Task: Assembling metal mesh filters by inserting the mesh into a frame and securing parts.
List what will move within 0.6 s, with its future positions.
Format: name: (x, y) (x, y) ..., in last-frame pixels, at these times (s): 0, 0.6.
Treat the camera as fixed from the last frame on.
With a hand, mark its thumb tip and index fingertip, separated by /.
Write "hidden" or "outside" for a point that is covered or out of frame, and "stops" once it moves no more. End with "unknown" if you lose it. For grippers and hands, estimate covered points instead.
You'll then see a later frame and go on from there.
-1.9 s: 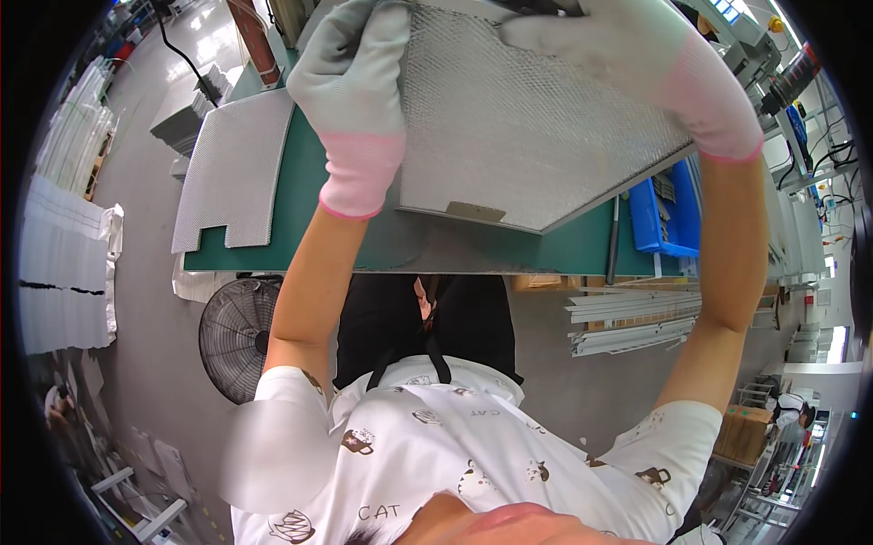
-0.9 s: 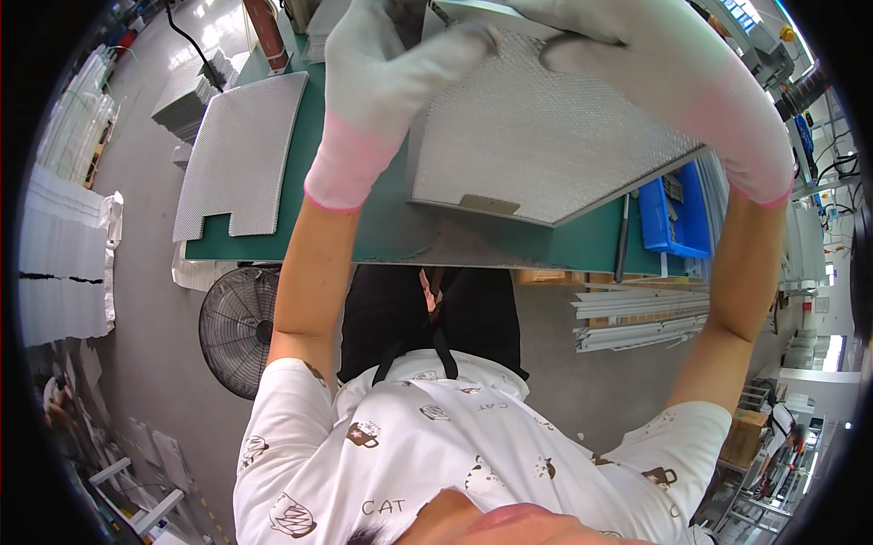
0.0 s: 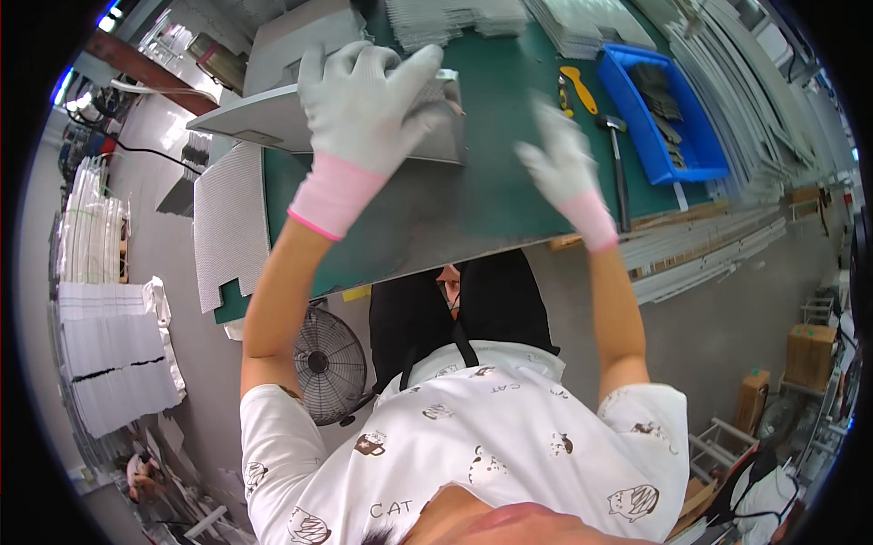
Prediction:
black-handled mallet: (619, 170) (506, 116)
left hand: (445, 100)/(431, 62) (451, 49)/(413, 28)
right hand: (525, 147)/(539, 103) (520, 153)/(520, 113)

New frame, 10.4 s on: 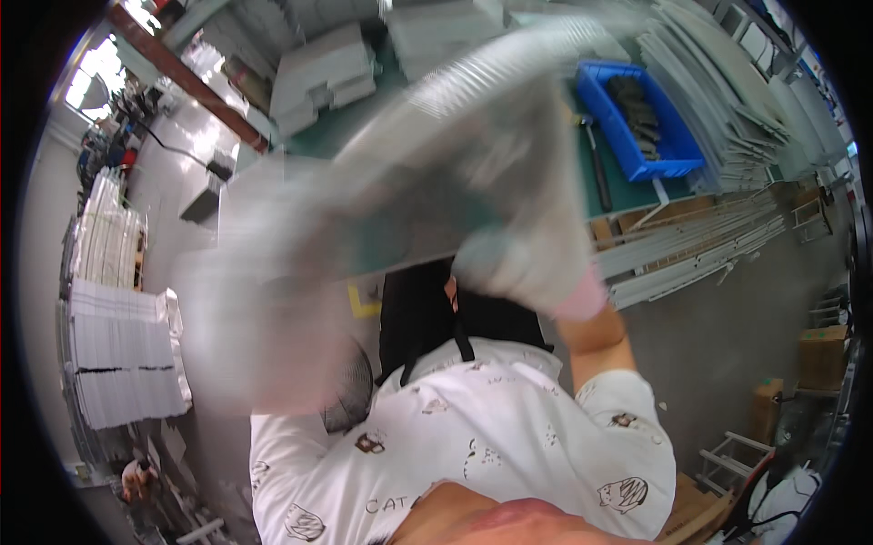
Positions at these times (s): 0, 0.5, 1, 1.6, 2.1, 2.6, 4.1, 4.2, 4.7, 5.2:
framed metal mesh filter: (457, 123) (567, 104) (685, 117) hidden hidden hidden hidden hidden hidden hidden
notched metal mesh sheet: hidden (254, 214) (244, 225) (221, 239) (330, 167) (413, 189) hidden hidden hidden hidden
notched metal mesh sheet: hidden hidden hidden (303, 74) (303, 74) (310, 73) (420, 185) stops
notched metal mesh sheet: hidden hidden hidden (419, 31) (419, 31) (419, 31) hidden hidden hidden (443, 38)
left hand: (319, 241)/(313, 194) (239, 263)/(240, 269) (225, 286)/(216, 267) (179, 298)/(166, 286) (285, 268)/(245, 239) (424, 267)/(394, 244) (383, 212)/(358, 190) (384, 210)/(358, 187) (387, 214)/(352, 187) (392, 222)/(396, 199)
right hand: (455, 247)/(502, 104) (678, 199)/(672, 172) (778, 243)/(774, 221) (752, 105)/(767, 110) (383, 21)/(381, 20) (342, 80)/(351, 75) (496, 201)/(507, 179) (497, 203)/(509, 180) (492, 208)/(498, 179) (480, 38)/(503, 28)

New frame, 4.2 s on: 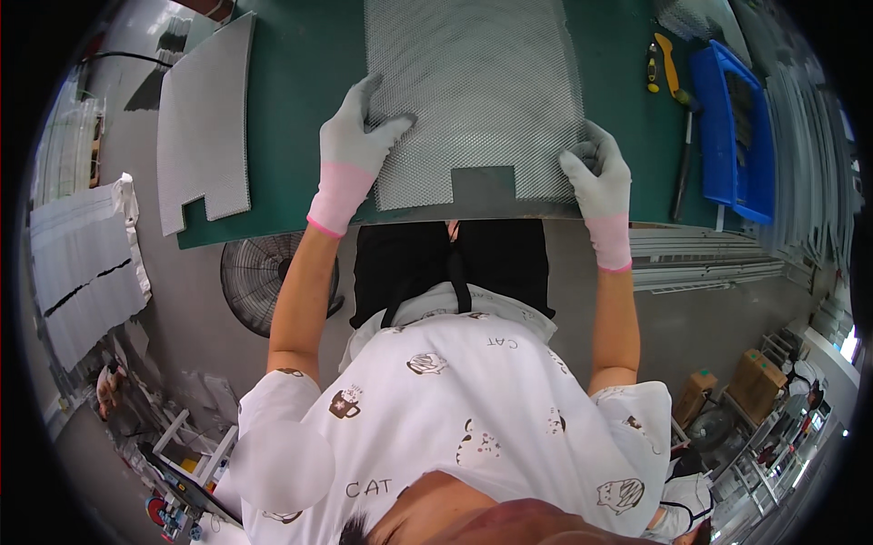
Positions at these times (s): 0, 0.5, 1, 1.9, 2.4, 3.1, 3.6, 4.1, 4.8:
notched metal mesh sheet: hidden hidden outside outside (478, 76) (468, 93) (471, 89) (463, 88) (463, 88)
left hand: (409, 120)/(374, 77) (408, 120)/(363, 73) (414, 135)/(427, 105) (411, 118)/(403, 87) (387, 108)/(367, 78) (398, 139)/(375, 105) (405, 125)/(419, 85) (426, 136)/(439, 126) (433, 127)/(432, 125)
right hand: (564, 155)/(582, 127) (552, 156)/(570, 121) outside unknown

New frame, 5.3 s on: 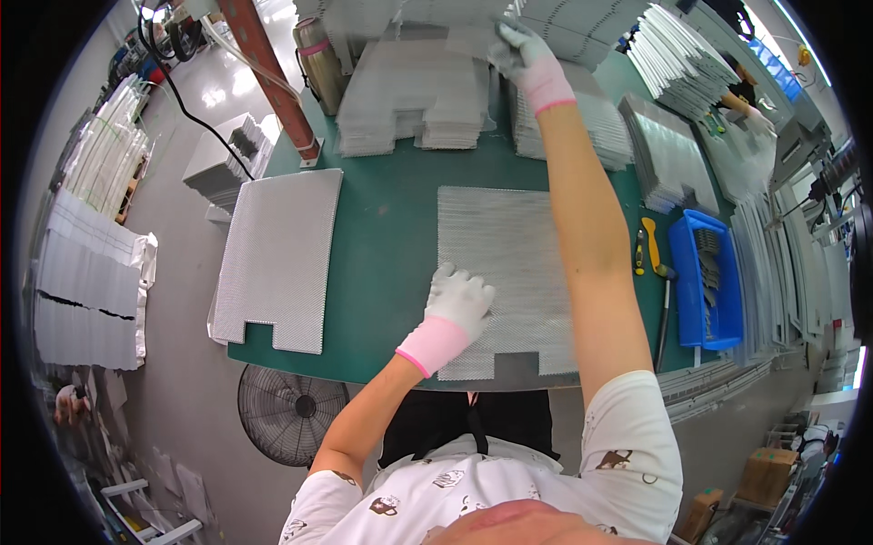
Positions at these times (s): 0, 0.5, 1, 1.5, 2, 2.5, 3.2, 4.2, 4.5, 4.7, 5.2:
notched metal mesh sheet: (409, 48) (518, 266) (521, 294) (510, 283) (511, 278) (511, 278) (511, 278) (511, 278) (511, 278) (511, 278) hidden
notched metal mesh sheet: (674, 153) (674, 153) (674, 153) (674, 153) (674, 153) (674, 153) (671, 153) (668, 144) (685, 139) (641, 152) (523, 284)
left hand: (484, 309)/(480, 303) (393, 296)/(368, 250) (462, 331)/(442, 301) (452, 338)/(431, 310) (457, 331)/(472, 317) (469, 321)/(474, 313) (475, 305)/(463, 301) (470, 302)/(458, 299) (477, 300)/(471, 295) (509, 293)/(505, 254) (469, 314)/(461, 282)
right hand: (502, 28)/(498, 23) (605, 265)/(594, 246) (581, 328)/(594, 296) (569, 326)/(586, 295) (578, 280)/(585, 268) (672, 130)/(690, 145) (668, 139)/(673, 149) (682, 124)/(705, 143) (713, 127)/(732, 140) (634, 209)/(684, 201) (619, 300)/(622, 269)

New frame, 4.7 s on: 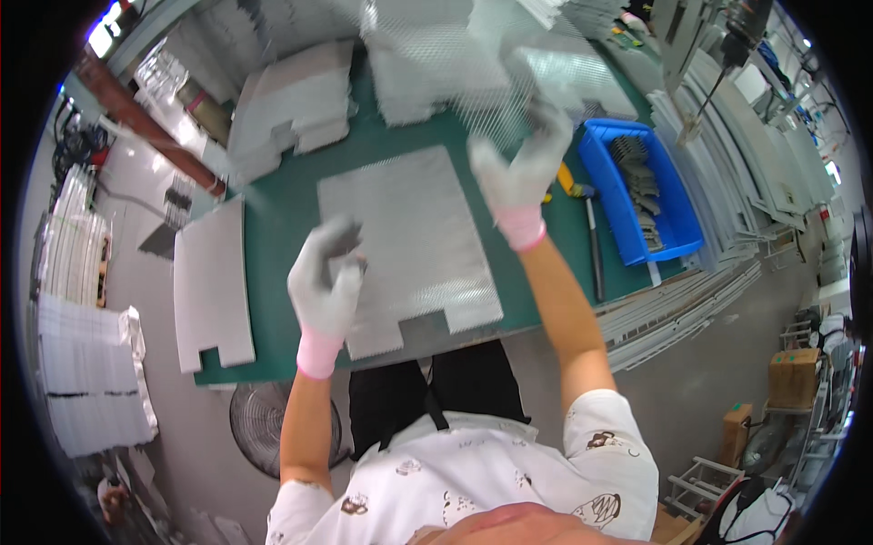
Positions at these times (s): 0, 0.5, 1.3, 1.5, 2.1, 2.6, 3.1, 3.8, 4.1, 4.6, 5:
notched metal mesh sheet: (457, 75) (401, 250) (406, 251) (404, 253) (407, 240) (407, 240) (407, 252) (422, 295) (425, 289) (426, 295) (424, 296)
gray-green plastic latch: hidden hidden hidden hidden hidden hidden hidden (515, 384) (482, 374) (462, 366) (460, 364)
left hand: (361, 258)/(350, 224) (344, 289)/(343, 263) (367, 305)/(332, 272) (365, 304)/(329, 272) (396, 320)/(395, 274) (373, 315)/(389, 272) (370, 315)/(386, 278) (425, 400)/(423, 379) (426, 370)/(435, 373) (422, 369)/(428, 365) (427, 384)/(433, 384)
right hand: (479, 134)/(536, 104) (509, 234)/(513, 202) (492, 272)/(497, 251) (488, 272)/(494, 250) (431, 357)/(411, 302) (655, 207)/(653, 197) (642, 194)/(645, 182) (533, 392)/(530, 368) (486, 380)/(489, 371) (467, 364)/(464, 362) (464, 366)/(460, 362)

